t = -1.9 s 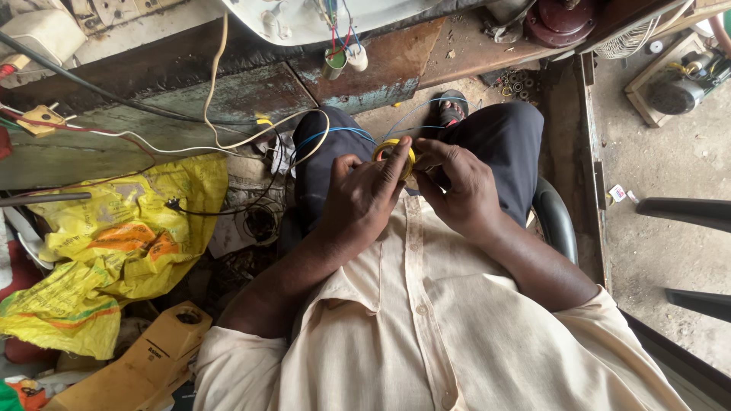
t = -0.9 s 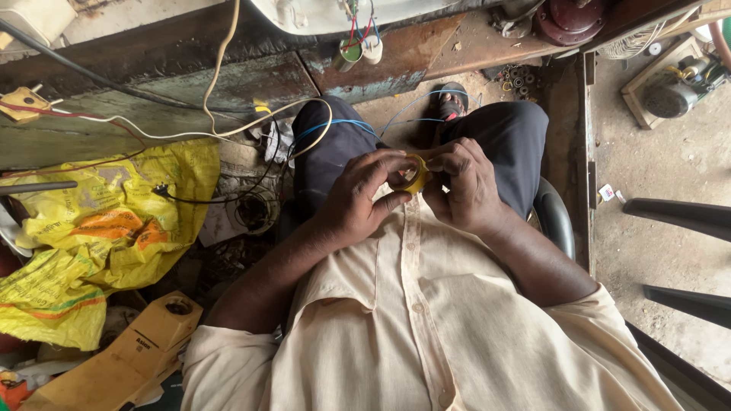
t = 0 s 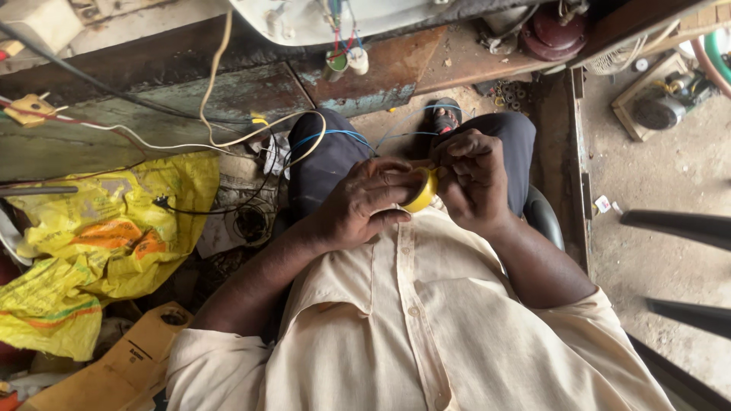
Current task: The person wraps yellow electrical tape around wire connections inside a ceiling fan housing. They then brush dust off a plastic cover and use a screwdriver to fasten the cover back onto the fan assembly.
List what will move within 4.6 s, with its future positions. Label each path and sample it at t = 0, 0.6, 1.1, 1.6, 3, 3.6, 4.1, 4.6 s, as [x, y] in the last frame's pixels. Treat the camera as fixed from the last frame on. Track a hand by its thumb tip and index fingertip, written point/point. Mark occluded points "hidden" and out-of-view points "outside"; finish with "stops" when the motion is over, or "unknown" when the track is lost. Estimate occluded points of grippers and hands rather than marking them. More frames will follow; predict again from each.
yellow electrical tape roll: [418, 190] [361, 138] [374, 155] [385, 119] hidden hidden [476, 16] hidden
strip of yellow tape: hidden hidden hidden hidden hidden [477, 124] [552, 152] [514, 149]
left hand: [408, 223]/[421, 189] [378, 158]/[363, 134] [376, 182]/[375, 159] [385, 145]/[388, 131] [418, 164]/[416, 158] [527, 72]/[580, 2] [483, 44]/outside unknown
right hand: [444, 172]/[457, 152] [465, 185]/[476, 169] [480, 177]/[507, 162] [468, 171]/[488, 148] [428, 152]/[424, 149] [491, 122]/[489, 121] [581, 147]/[587, 144] [559, 166]/[546, 142]

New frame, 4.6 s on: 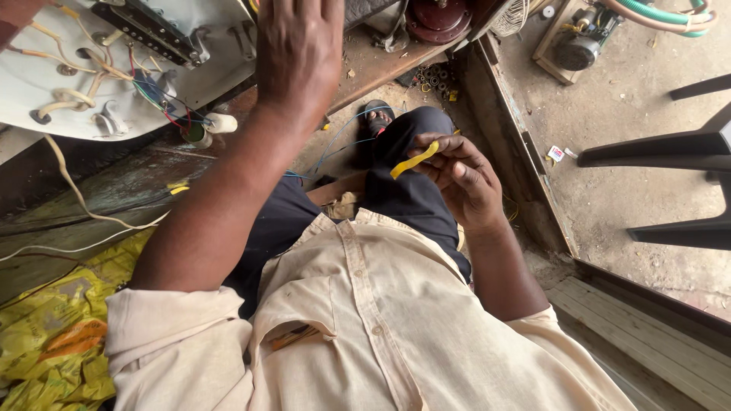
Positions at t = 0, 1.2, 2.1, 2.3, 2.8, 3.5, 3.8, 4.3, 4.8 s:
strip of yellow tape: [415, 160] [355, 163] [328, 174] [326, 193] [332, 202] [286, 173] [314, 175] [329, 182] [325, 171]
right hand: [458, 167]/[442, 145] [356, 211]/[356, 162] [339, 222]/[333, 172] [343, 247]/[330, 202] [346, 258]/[333, 226] [344, 248]/[340, 210] [344, 207]/[341, 178] [345, 193]/[339, 184] [332, 180]/[336, 174]

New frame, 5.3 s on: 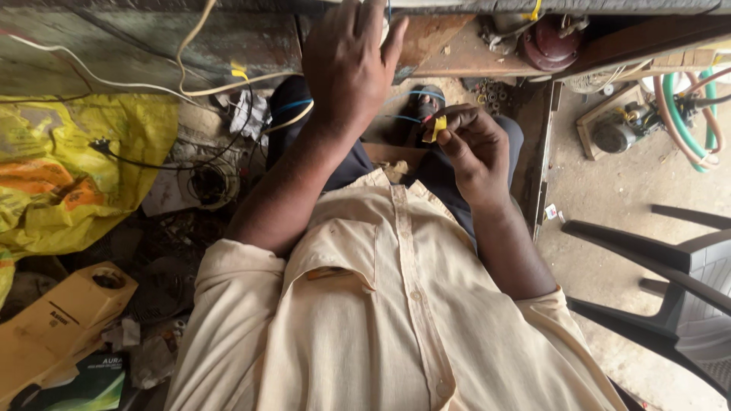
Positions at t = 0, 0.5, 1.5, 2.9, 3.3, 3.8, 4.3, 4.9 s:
strip of yellow tape: [439, 127] [430, 125] [388, 79] [402, 62] [402, 61] [395, 31] [418, 64] [412, 43]
wire bundle with cylindrical capacitors: hidden hidden [380, 31] [390, 33] [398, 66] [372, 68] [374, 76] [395, 82]
left hand: [405, 17]/outside [383, 7]/[373, 12] [378, 49]/[370, 31] [411, 58]/[363, 48] [396, 39]/[375, 28] [388, 44]/[369, 30] [388, 43]/[380, 29] [391, 57]/[383, 40]
right hand: [441, 134]/[444, 131] [433, 135]/[436, 133] [400, 64]/[392, 49] [409, 36]/[409, 21] [409, 38]/[411, 26] [413, 45]/[409, 23] [429, 55]/[439, 42] [414, 45]/[432, 26]

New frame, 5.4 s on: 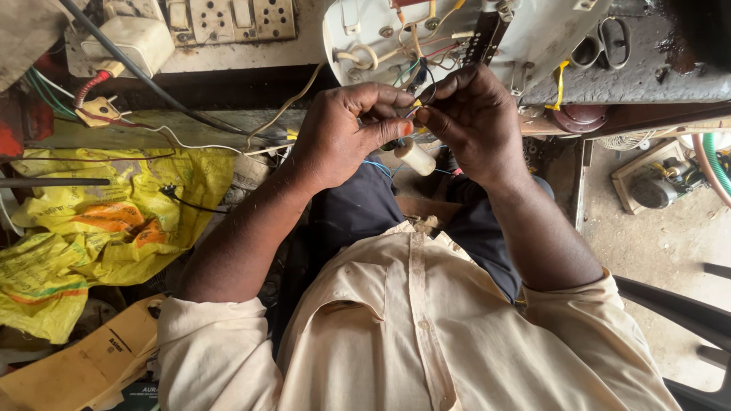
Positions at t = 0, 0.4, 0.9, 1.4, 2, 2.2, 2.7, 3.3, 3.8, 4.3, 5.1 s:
strip of yellow tape: [417, 106] [417, 112] [417, 106] [420, 103] [425, 118] [432, 118] [435, 62] [417, 75] [413, 68] [398, 125] [428, 89]
wire bundle with cylindrical capacitors: [411, 152] [411, 152] [414, 154] [411, 146] [410, 139] [413, 128] [404, 148] [422, 103] [383, 148] [381, 140] [417, 104]
left hand: [408, 127]/[409, 103] [411, 125]/[414, 107] [413, 129]/[416, 88] [414, 124]/[415, 100] [413, 120]/[418, 101] [415, 123]/[421, 103] [414, 104]/[410, 103] [419, 116]/[413, 97] [404, 105]/[393, 104] [400, 103]/[395, 104] [414, 125]/[408, 103]
right hand: [425, 113]/[441, 95] [425, 116]/[442, 96] [425, 113]/[442, 94] [425, 112]/[446, 94] [433, 122]/[459, 81] [439, 119]/[478, 77] [437, 104]/[450, 79] [424, 110]/[431, 89] [428, 89]/[444, 82] [411, 120]/[417, 108] [424, 78]/[431, 74]

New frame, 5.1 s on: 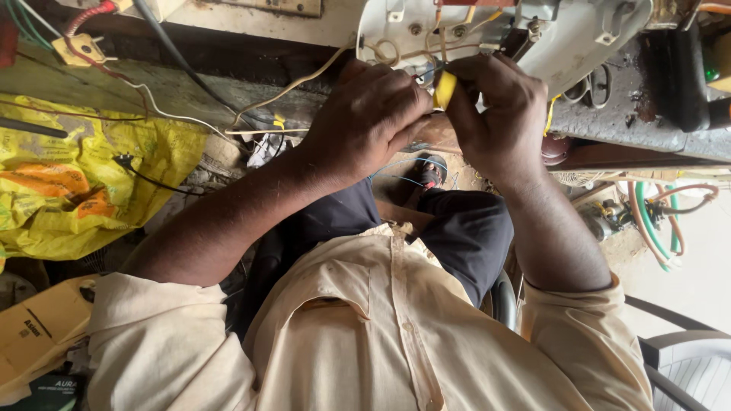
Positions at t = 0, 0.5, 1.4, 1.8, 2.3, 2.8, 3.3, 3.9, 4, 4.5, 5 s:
strip of yellow tape: [444, 90] [422, 60] [456, 126] [457, 92] [437, 71] [440, 96] [442, 121] [453, 80] [447, 77] [437, 112] [462, 122]
wire bundle with cylindrical capacitors: [432, 105] [407, 146] [399, 148] [415, 127] [435, 100] [391, 153] [394, 147] [400, 150] [401, 151] [406, 153] [417, 122]
left hand: [425, 126]/[424, 103] [418, 106]/[407, 98] [418, 129]/[407, 114] [418, 113]/[443, 85] [419, 104]/[424, 87] [426, 107]/[421, 87] [423, 126]/[412, 102] [426, 112]/[436, 98] [425, 108]/[435, 93] [436, 111]/[426, 102] [437, 130]/[426, 101]
right hand: [441, 77]/[448, 74] [440, 97]/[461, 42] [438, 102]/[437, 103] [441, 85]/[444, 73] [450, 73]/[463, 37] [444, 89]/[449, 65] [449, 104]/[446, 108] [450, 84]/[453, 65] [454, 82]/[467, 49] [456, 89]/[463, 78] [466, 98]/[461, 106]

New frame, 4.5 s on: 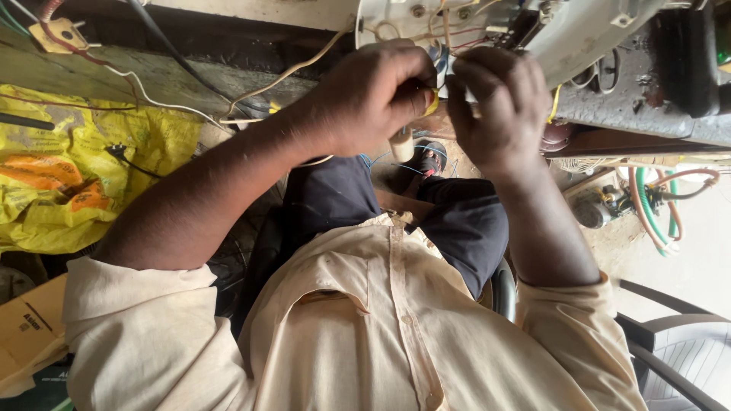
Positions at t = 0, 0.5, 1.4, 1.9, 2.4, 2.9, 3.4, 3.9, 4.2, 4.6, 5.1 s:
strip of yellow tape: [433, 102] [458, 112] [431, 93] [443, 114] [443, 66] [436, 103] [427, 104] [428, 82] [429, 93] [431, 108] hidden
wire bundle with cylindrical capacitors: [402, 143] [413, 111] [419, 141] [401, 126] [432, 80] [414, 129] [401, 117] [424, 87] [424, 122] [408, 139] [430, 128]
left hand: [432, 100]/[422, 92] [433, 120]/[423, 90] [426, 103]/[413, 89] [427, 119]/[420, 97] [421, 102]/[433, 86] [438, 116]/[423, 109] [426, 117]/[413, 104] [419, 106]/[430, 88] [430, 117]/[425, 97] [425, 119]/[427, 112] [429, 114]/[419, 109]
right hand: [453, 79]/[459, 66] [462, 88]/[457, 94] [450, 84]/[455, 61] [449, 101]/[447, 103] [447, 83]/[460, 49] [448, 93]/[453, 79] [438, 102]/[438, 105] [439, 84]/[454, 34] [454, 85]/[460, 64] [432, 116]/[430, 114] [454, 97]/[459, 85]

